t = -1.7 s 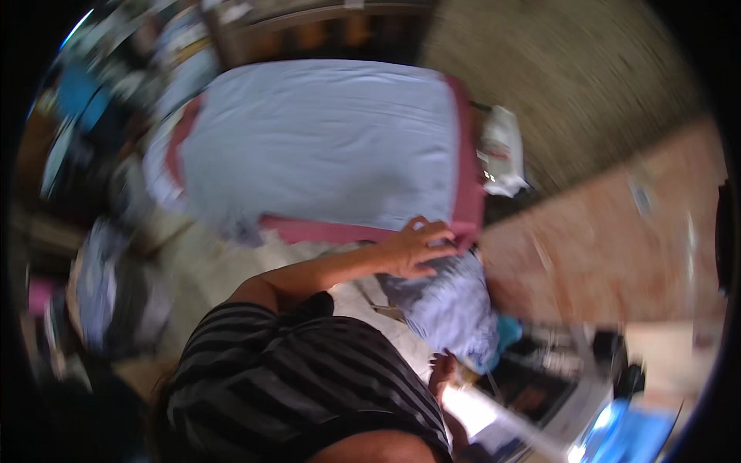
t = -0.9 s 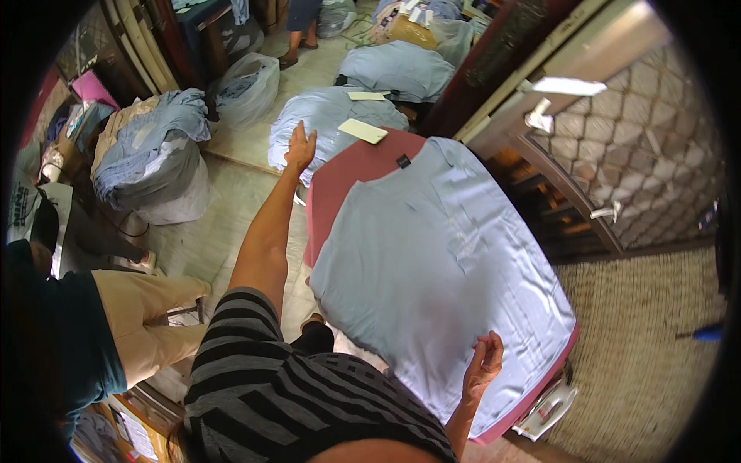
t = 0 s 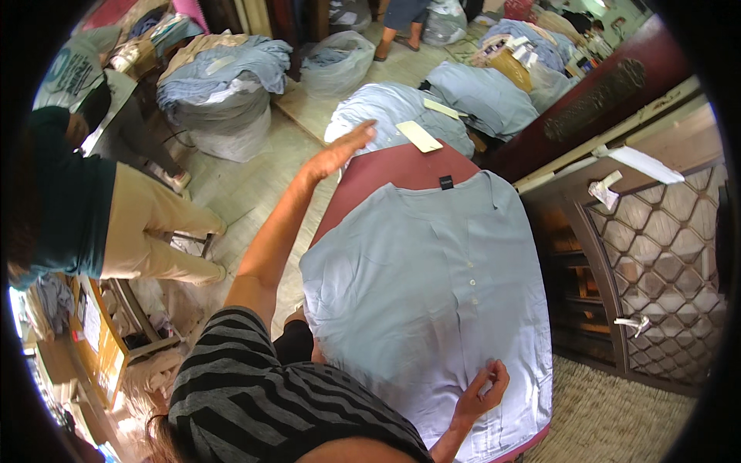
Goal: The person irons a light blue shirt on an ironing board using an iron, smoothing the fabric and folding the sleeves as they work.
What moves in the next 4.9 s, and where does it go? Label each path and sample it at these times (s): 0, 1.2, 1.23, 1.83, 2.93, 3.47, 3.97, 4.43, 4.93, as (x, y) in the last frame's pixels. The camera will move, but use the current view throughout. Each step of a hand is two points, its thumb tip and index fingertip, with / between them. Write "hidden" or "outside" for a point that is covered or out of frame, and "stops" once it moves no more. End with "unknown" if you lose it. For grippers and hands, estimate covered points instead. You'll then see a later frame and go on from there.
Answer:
left hand: (372, 132)/(372, 128) (414, 165)/(397, 138) (413, 165)/(397, 138) (411, 166)/(396, 139) (397, 139)/(389, 121) (445, 148)/(432, 132) (473, 169)/(459, 147) (466, 172)/(455, 148) (410, 149)/(391, 130)
right hand: (486, 373)/(498, 364) (489, 355)/(506, 346) (490, 355)/(506, 346) (487, 357)/(503, 348) (468, 365)/(485, 362) outside outside unknown

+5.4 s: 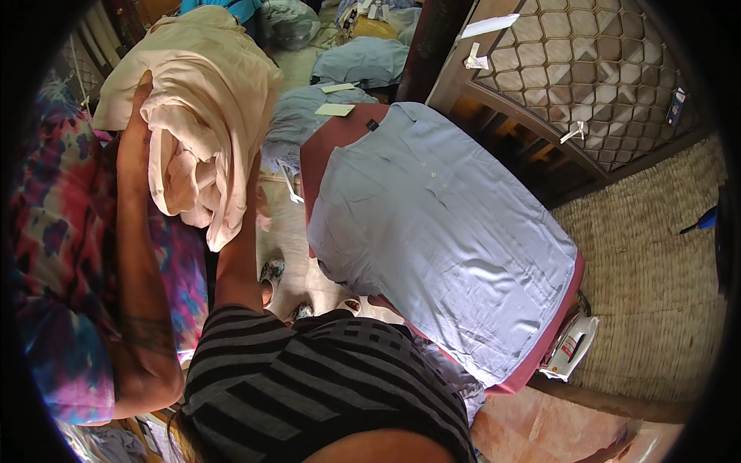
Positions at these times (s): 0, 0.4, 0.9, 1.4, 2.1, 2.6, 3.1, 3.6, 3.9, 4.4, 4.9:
left hand: (248, 111)/(238, 111) (125, 127)/(146, 121) (281, 140)/(277, 137) (342, 136)/(337, 126) (409, 170)/(411, 147) (410, 174)/(413, 150) (423, 180)/(419, 149) (416, 139)/(408, 117) (395, 110)/(393, 96) (405, 129)/(402, 111) (347, 155)/(344, 138)
right hand: (633, 439)/(634, 439) (629, 439)/(629, 441) (633, 432)/(634, 432) (625, 440)/(627, 440) (633, 436)/(626, 437) (620, 448)/(621, 447) (536, 298)/(552, 291) (534, 298)/(552, 292) (535, 299)/(552, 292) (537, 298)/(554, 293) (532, 269)/(547, 261)

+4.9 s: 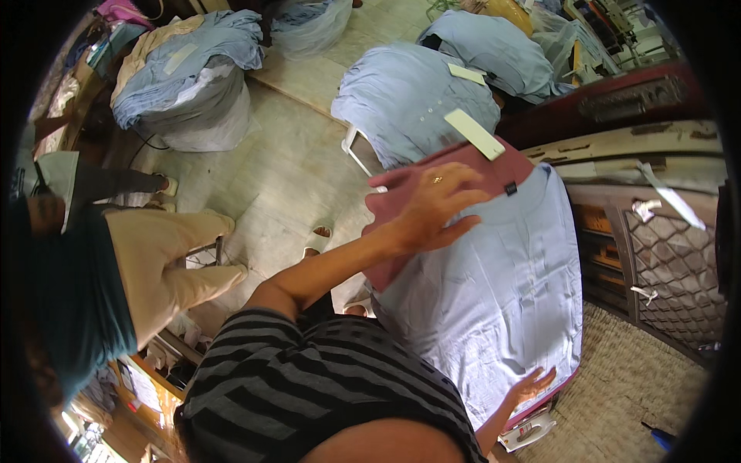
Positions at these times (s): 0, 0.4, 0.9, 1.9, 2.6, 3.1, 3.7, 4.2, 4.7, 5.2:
left hand: (471, 220)/(481, 197) (371, 149)/(368, 127) (406, 138)/(421, 129) (414, 194)/(442, 172) (411, 150)/(427, 128) (360, 122)/(345, 113) (424, 88)/(423, 60) (505, 259)/(533, 246) (507, 258)/(534, 242) (511, 248)/(535, 230)
right hand: (541, 370)/(554, 366) (488, 285)/(515, 275) (485, 285)/(510, 277) (479, 292)/(504, 284) (482, 295)/(507, 287) (479, 297)/(504, 291) (473, 287)/(501, 282) (511, 360)/(527, 365) (522, 393)/(525, 397) (535, 390)/(533, 394)

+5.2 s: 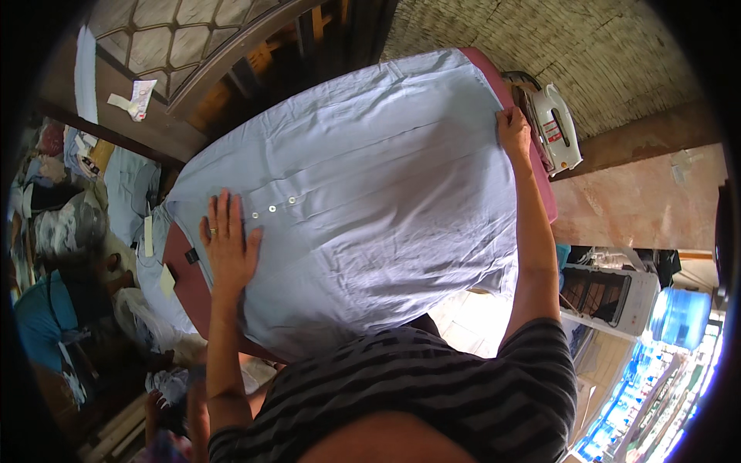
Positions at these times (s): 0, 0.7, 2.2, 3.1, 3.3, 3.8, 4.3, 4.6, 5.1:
left hand: (255, 228)/(234, 197) (257, 219)/(229, 193) (263, 234)/(240, 214) (435, 188)/(438, 161) (440, 190)/(442, 164) (368, 239)/(351, 217) (358, 245)/(336, 225) (361, 245)/(344, 225) (382, 246)/(359, 227)
right hand: (498, 113)/(505, 114) (502, 108)/(499, 100) (355, 243)/(348, 236) (461, 370)/(464, 368) (474, 354)/(473, 354) (498, 263)/(497, 268) (478, 279)/(477, 277) (517, 256)/(513, 252) (489, 156)/(490, 144)

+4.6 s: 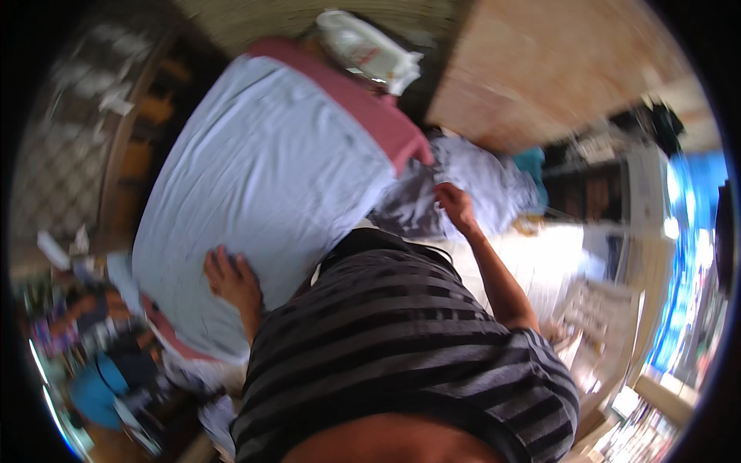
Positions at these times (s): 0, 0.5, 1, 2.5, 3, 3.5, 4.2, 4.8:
white clothes iron: (368, 52) (368, 52) (368, 52) (368, 52) (368, 52) (372, 47) (291, 95) (248, 138)
left hand: (240, 256)/(221, 247) (251, 251)/(229, 244) (184, 257)/(165, 259) (178, 273)/(158, 271) (223, 201)/(200, 187) (315, 125)/(291, 101) (222, 210)/(195, 213) (225, 207)/(197, 209)
right hand: (437, 193)/(433, 190) (293, 127)/(280, 120) (297, 117)/(292, 102) (279, 64)/(278, 54) (340, 24)/(339, 3) (346, 23)/(367, 28) (263, 80)/(271, 69) (236, 142)/(235, 123)

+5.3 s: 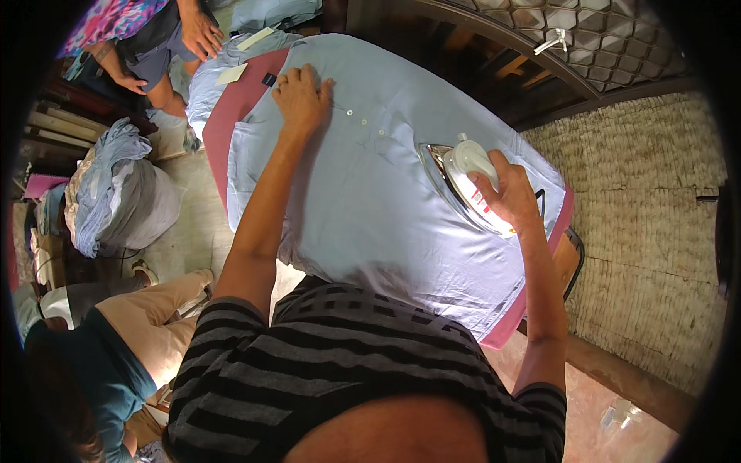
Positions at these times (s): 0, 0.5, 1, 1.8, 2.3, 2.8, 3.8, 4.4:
white clothes iron: (472, 188) (462, 168) (445, 144) (389, 96) (391, 98) (470, 128) (574, 293) (556, 306)
left hand: (327, 81)/(313, 70) (327, 74)/(316, 74) (324, 71)/(314, 74) (323, 77)/(313, 78) (322, 75)/(313, 77) (317, 77)/(302, 69) (303, 83)/(293, 68) (305, 78)/(295, 60)
right hand: (472, 174)/(486, 167) (464, 170)/(482, 156) (448, 144)/(464, 127) (393, 92)/(411, 77) (389, 94)/(410, 78) (455, 105)/(474, 104) (588, 270)/(587, 275) (596, 277)/(609, 283)

